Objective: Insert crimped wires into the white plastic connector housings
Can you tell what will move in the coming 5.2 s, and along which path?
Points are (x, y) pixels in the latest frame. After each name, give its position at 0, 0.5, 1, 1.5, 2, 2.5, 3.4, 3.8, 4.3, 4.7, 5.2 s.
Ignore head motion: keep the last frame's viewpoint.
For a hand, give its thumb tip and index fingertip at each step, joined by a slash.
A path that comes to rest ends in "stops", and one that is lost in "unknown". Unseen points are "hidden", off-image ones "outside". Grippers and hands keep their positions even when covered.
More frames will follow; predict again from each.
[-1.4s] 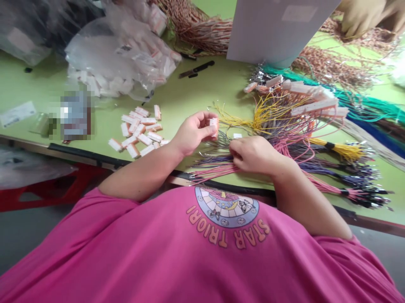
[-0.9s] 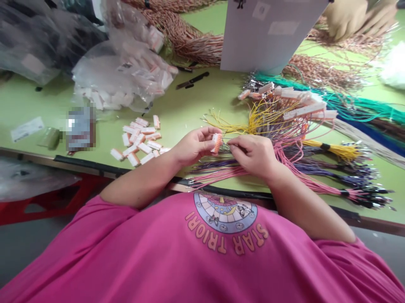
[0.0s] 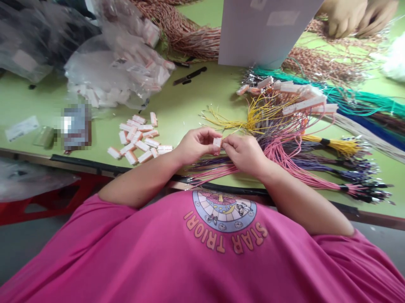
white and orange connector housing: (217, 145) (209, 133) (210, 135) (212, 139) (213, 139) (214, 139) (215, 137) (211, 137) (212, 140) stops
purple crimped wire: hidden hidden (217, 160) (216, 159) (224, 142) (223, 142) (221, 140) hidden hidden hidden hidden
pink crimped wire: hidden hidden hidden hidden hidden hidden hidden (233, 168) (214, 191) (222, 149) (223, 148)
left hand: (224, 150)/(220, 139) (215, 138)/(213, 127) (215, 139)/(213, 128) (219, 142)/(216, 131) (219, 141)/(217, 131) (221, 144)/(216, 132) (223, 143)/(217, 132) (217, 141)/(216, 129) (218, 146)/(218, 132) (218, 143)/(217, 131) (220, 143)/(219, 130)
right hand: (223, 143)/(223, 151) (223, 161)/(224, 164) (223, 162)/(223, 162) (223, 161)/(219, 167) (228, 143)/(224, 147) (226, 143)/(226, 151) (222, 142)/(221, 149) (238, 166)/(238, 170) (225, 188)/(212, 187) (227, 150)/(221, 153) (225, 151)/(225, 156)

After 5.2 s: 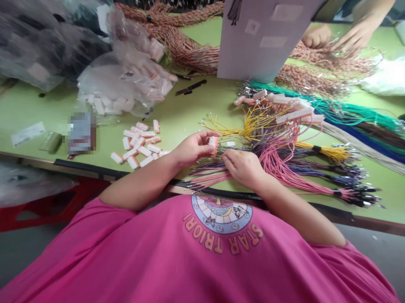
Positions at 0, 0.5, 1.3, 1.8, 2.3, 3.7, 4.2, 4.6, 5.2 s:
white and orange connector housing: (213, 146) (216, 148) (249, 131) (291, 129) (320, 127) (309, 145) stops
white and orange connector housing: hidden hidden (185, 152) (185, 152) hidden (213, 141) (216, 146) (217, 150) (215, 141)
left hand: (219, 149)/(218, 137) (221, 155)/(217, 142) (225, 176)/(233, 151) (224, 185)/(237, 167) unknown
right hand: (223, 157)/(224, 161) (225, 157)/(225, 167) (245, 146)/(246, 152) unknown

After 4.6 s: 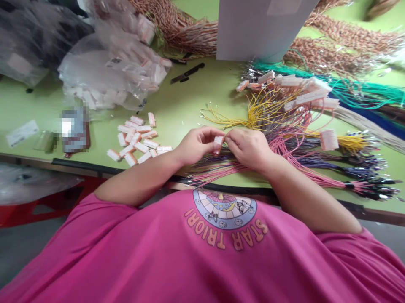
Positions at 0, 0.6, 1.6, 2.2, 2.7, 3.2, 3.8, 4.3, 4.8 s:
white and orange connector housing: (218, 144) (215, 134) (208, 130) (214, 139) (215, 142) (215, 142) (216, 143) (216, 144) (217, 147)
yellow crimped wire: (225, 136) (226, 127) (230, 126) hidden hidden hidden hidden hidden hidden
gray crimped wire: hidden hidden hidden (221, 151) (226, 140) (225, 140) (225, 139) (225, 139) (224, 144)
left hand: (227, 146)/(223, 137) (220, 138)/(218, 128) (211, 132)/(210, 124) (221, 142)/(219, 130) (222, 142)/(221, 132) (221, 144)/(220, 133) (225, 145)/(220, 136) (224, 145)/(221, 137) (226, 150)/(222, 141)
right hand: (227, 138)/(227, 145) (232, 132)/(228, 134) (251, 142)/(252, 148) (225, 155)/(217, 157) (232, 142)/(226, 141) (231, 140)/(228, 146) (231, 141)/(230, 148) (229, 141)/(229, 150) (226, 145)/(226, 151)

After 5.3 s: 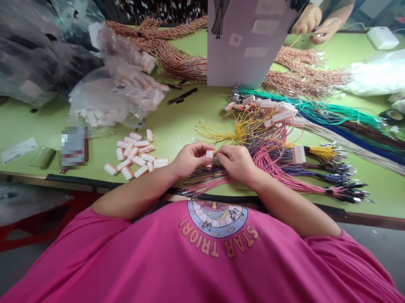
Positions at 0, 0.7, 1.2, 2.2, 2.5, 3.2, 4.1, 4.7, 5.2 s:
white and orange connector housing: (209, 157) (210, 158) (206, 154) (199, 143) (199, 144) (200, 146) (202, 147) (207, 153) (207, 153)
purple crimped wire: hidden hidden hidden hidden hidden (214, 166) (212, 163) (215, 154) (215, 154)
left hand: (216, 160)/(213, 151) (217, 163)/(215, 154) (211, 155)/(209, 146) (203, 147)/(201, 137) (203, 147)/(202, 137) (204, 148)/(203, 138) (205, 150)/(204, 140) (212, 156)/(211, 146) (214, 158)/(210, 147)
right hand: (218, 153)/(217, 160) (217, 155)/(218, 163) (222, 151)/(219, 154) (222, 165)/(222, 166) (222, 165)/(224, 167) (221, 168)/(216, 168) (218, 165)/(213, 166) (220, 156)/(216, 159) (220, 158)/(219, 161)

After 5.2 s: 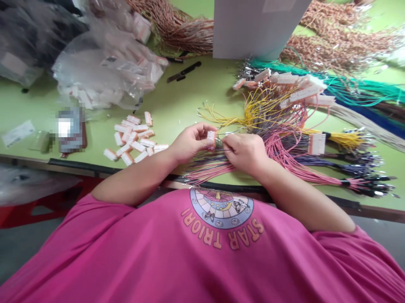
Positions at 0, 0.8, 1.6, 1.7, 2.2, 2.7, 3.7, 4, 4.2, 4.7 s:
pink crimped wire: hidden hidden hidden hidden hidden hidden (216, 171) (208, 186) (207, 175) (220, 147)
left hand: (220, 144)/(215, 132) (222, 148)/(217, 136) (216, 141)/(216, 130) (215, 141)/(215, 130) (218, 144)/(215, 132) (218, 144)/(214, 133) (211, 137)/(210, 125) (214, 140)/(215, 128) stops
right hand: (226, 145)/(225, 148) (222, 142)/(222, 147) (227, 143)/(220, 147) (226, 143)/(222, 148) (226, 146)/(226, 151) (221, 144)/(219, 148) (228, 170)/(230, 175) (221, 188)/(207, 187) (211, 172)/(205, 177) (225, 148)/(223, 153)

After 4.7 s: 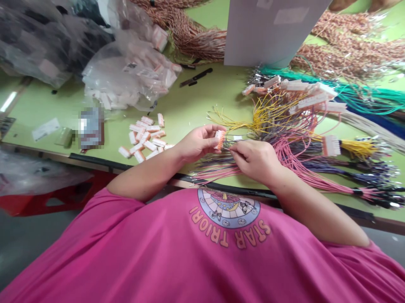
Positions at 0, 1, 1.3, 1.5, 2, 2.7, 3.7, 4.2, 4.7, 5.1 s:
white and orange connector housing: (219, 140) (220, 143) (220, 143) (218, 143) (217, 141) (217, 141) (218, 143) (246, 138) (335, 114) (327, 111)
left hand: (224, 141)/(225, 131) (229, 145)/(225, 136) (227, 145)/(224, 136) (226, 146)/(224, 136) (224, 144)/(222, 134) (225, 143)/(222, 135) (225, 145)/(225, 135) (230, 164)/(238, 133) (228, 180)/(242, 162) (195, 152)/(203, 143)
right hand: (233, 151)/(231, 155) (225, 156)/(225, 160) (226, 156)/(227, 158) (227, 156)/(228, 159) (228, 151)/(226, 156) (229, 155)/(225, 153) (235, 141)/(231, 128) (253, 147)/(252, 140) (314, 120)/(338, 110) (305, 117)/(347, 93)

